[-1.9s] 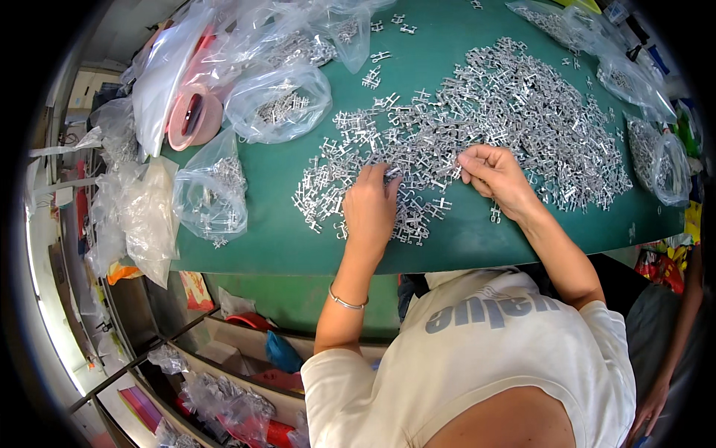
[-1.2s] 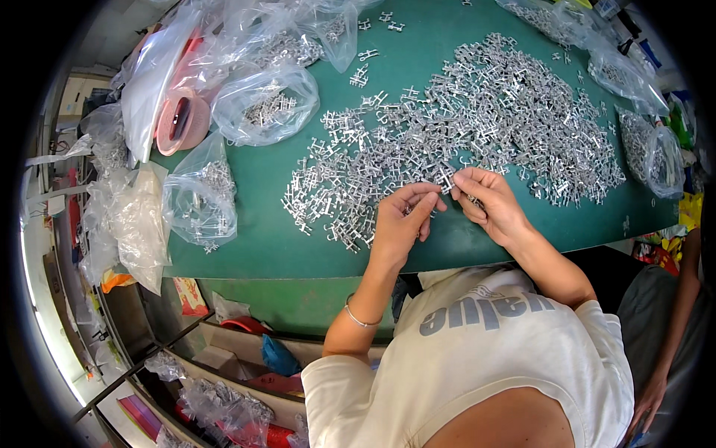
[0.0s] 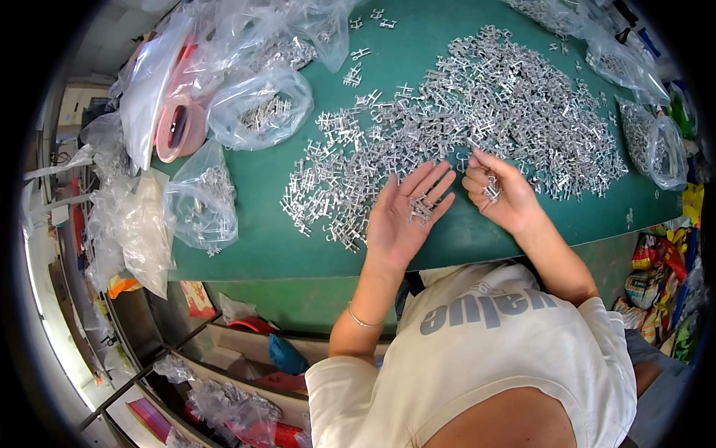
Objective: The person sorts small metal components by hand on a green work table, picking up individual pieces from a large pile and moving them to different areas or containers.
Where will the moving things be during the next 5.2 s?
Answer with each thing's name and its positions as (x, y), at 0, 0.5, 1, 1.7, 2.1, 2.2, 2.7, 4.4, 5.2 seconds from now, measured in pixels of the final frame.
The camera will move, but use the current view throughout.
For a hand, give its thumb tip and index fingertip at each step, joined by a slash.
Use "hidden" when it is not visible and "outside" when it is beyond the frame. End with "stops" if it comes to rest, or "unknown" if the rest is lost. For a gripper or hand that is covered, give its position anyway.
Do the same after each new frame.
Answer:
handful of small silver metal components: (421, 208) (437, 204) (441, 199) (398, 151) (388, 156) (393, 165) (470, 186) (444, 232) (417, 248)
left hand: (396, 175)/(436, 164) (411, 179)/(444, 170) (398, 176)/(443, 159) (406, 157)/(394, 145) (408, 149)/(398, 140) (411, 153)/(404, 144) (460, 170)/(478, 180) (432, 202)/(447, 191) (407, 219)/(421, 211)
right hand: (481, 156)/(473, 168) (448, 130)/(445, 114) (488, 149)/(487, 139) (516, 151)/(521, 146) (509, 154)/(513, 146) (509, 155)/(511, 143) (494, 175)/(488, 150) (440, 147)/(427, 127) (514, 152)/(510, 131)

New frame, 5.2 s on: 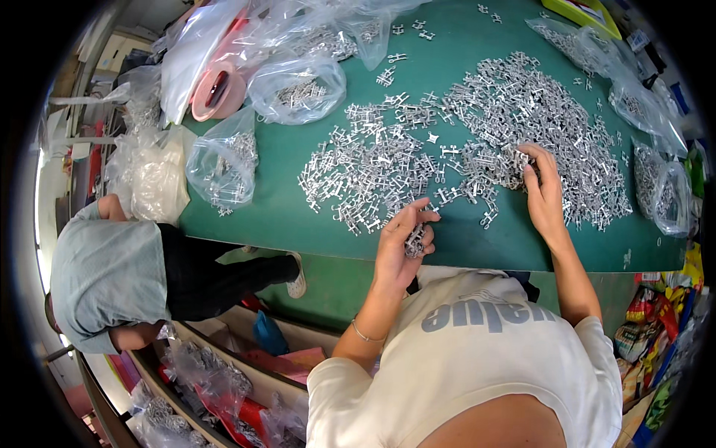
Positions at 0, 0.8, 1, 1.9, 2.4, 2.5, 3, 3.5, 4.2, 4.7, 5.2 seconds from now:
handful of small silver metal components: (415, 241) (419, 235) (419, 231) (415, 237) (419, 232) (420, 228) (415, 228) (415, 231) (408, 200) (425, 211) (430, 218)
left hand: (411, 212)/(425, 208) (423, 207)/(435, 202) (428, 207)/(433, 193) (420, 211)/(430, 205) (417, 203)/(431, 200) (416, 199)/(429, 196) (423, 214)/(426, 192) (413, 200)/(425, 193) (423, 187)/(424, 178) (417, 187)/(435, 180) (439, 209)/(440, 202)
right hand: (522, 170)/(522, 150) (448, 158)/(451, 149) (446, 180)/(444, 192) (449, 155)/(440, 141) (447, 176)/(444, 162) (437, 197)/(433, 184) (420, 155)/(415, 148) (446, 165)/(443, 155) (449, 195)/(435, 178) (457, 186)/(448, 179) (444, 135)/(442, 123)

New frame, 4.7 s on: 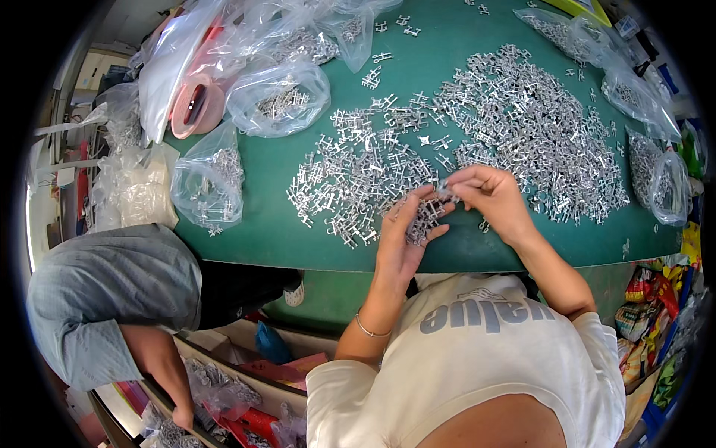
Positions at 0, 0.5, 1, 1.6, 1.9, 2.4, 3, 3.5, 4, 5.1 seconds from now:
handful of small silver metal components: (423, 221) (428, 227) (426, 231) (420, 223) (417, 223) (398, 220) (290, 120) (356, 179) (404, 200) (417, 230)
left hand: (413, 196)/(430, 187) (437, 218)/(437, 210) (428, 212)/(433, 200) (418, 199)/(422, 184) (426, 200)/(431, 199) (408, 199)/(412, 199) (286, 107)/(291, 111) (381, 167)/(375, 149) (427, 196)/(419, 177) (432, 212)/(426, 204)
right hand: (455, 193)/(445, 186) (437, 138)/(434, 125) (418, 117)/(412, 111) (443, 159)/(447, 178) (434, 161)/(439, 170) (437, 138)/(434, 129) (440, 151)/(426, 148) (442, 164)/(426, 162) (445, 198)/(435, 185) (472, 188)/(452, 185)

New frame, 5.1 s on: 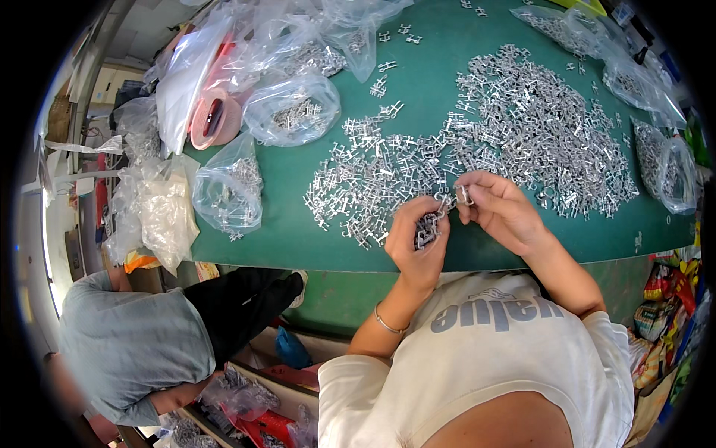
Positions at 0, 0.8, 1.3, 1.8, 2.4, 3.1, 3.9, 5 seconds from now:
handful of small silver metal components: (426, 228) (418, 233) (415, 247) (408, 255) (400, 242) (406, 231) (468, 196) hidden
few small silver metal components: hidden hidden hidden hidden (428, 182) (454, 215) (543, 211) (568, 204)
left hand: (440, 211)/(433, 203) (409, 207)/(422, 205) (404, 227)/(419, 223) (383, 226)/(408, 240) (368, 226)/(395, 208) (364, 224)/(393, 194) (463, 168)/(473, 157) (578, 41)/(560, 17)
right hand: (476, 186)/(457, 184) (491, 174)/(489, 169) (460, 178)/(457, 171) (420, 194)/(423, 184) (410, 185)/(411, 178) (430, 232)/(421, 210) (525, 202)/(517, 203) (557, 195)/(552, 192)

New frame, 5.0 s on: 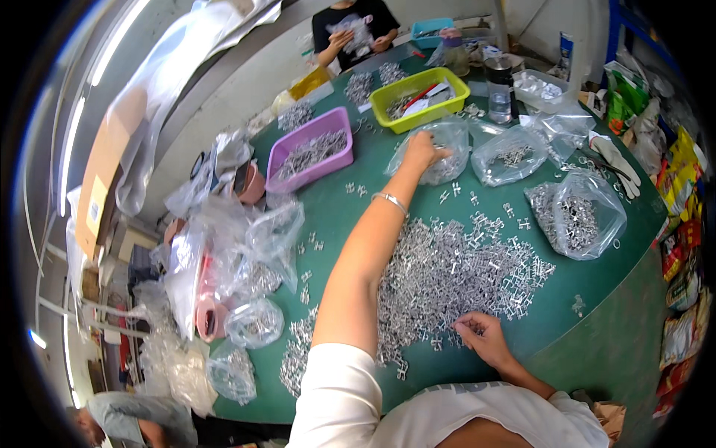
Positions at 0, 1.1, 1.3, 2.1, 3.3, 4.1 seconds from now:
few small silver metal components: (474, 328) hidden hidden hidden (348, 359) (347, 376)
left hand: (451, 157)/(432, 140) (324, 376)/(308, 369) (323, 377)/(308, 373) (325, 371)/(321, 367) (313, 380)/(305, 374) (333, 387)/(328, 379)
right hand: (458, 328)/(455, 326) (326, 365)/(318, 358) (329, 357)/(326, 353) (333, 357)/(325, 351) (335, 367)/(336, 364) (338, 382)/(339, 378)

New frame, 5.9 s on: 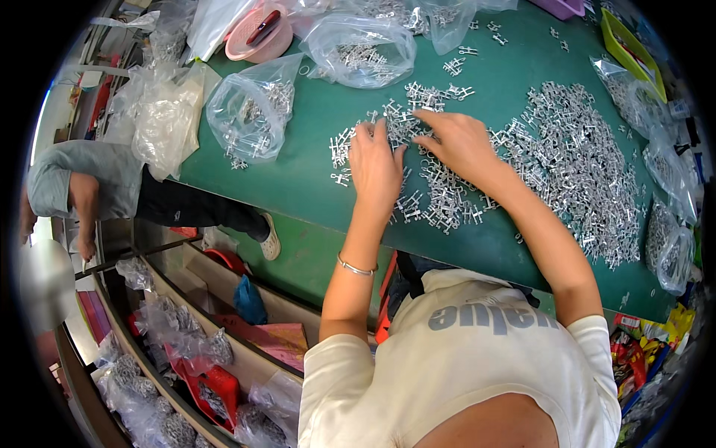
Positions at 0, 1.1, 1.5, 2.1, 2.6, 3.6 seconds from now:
small cluster of silver metal components: hidden (401, 178) (418, 176) (407, 188) (402, 191) (406, 209)
left hand: (395, 149)/(381, 123) (413, 184)/(410, 162) (425, 177)/(420, 165) (418, 184)/(417, 175) (418, 186)/(424, 184) (425, 202)/(426, 197)
right hand: (424, 141)/(427, 133) (432, 167)/(434, 189) (460, 170)/(464, 184) (443, 174)/(445, 196) (449, 161)/(441, 171) (445, 191)/(449, 206)

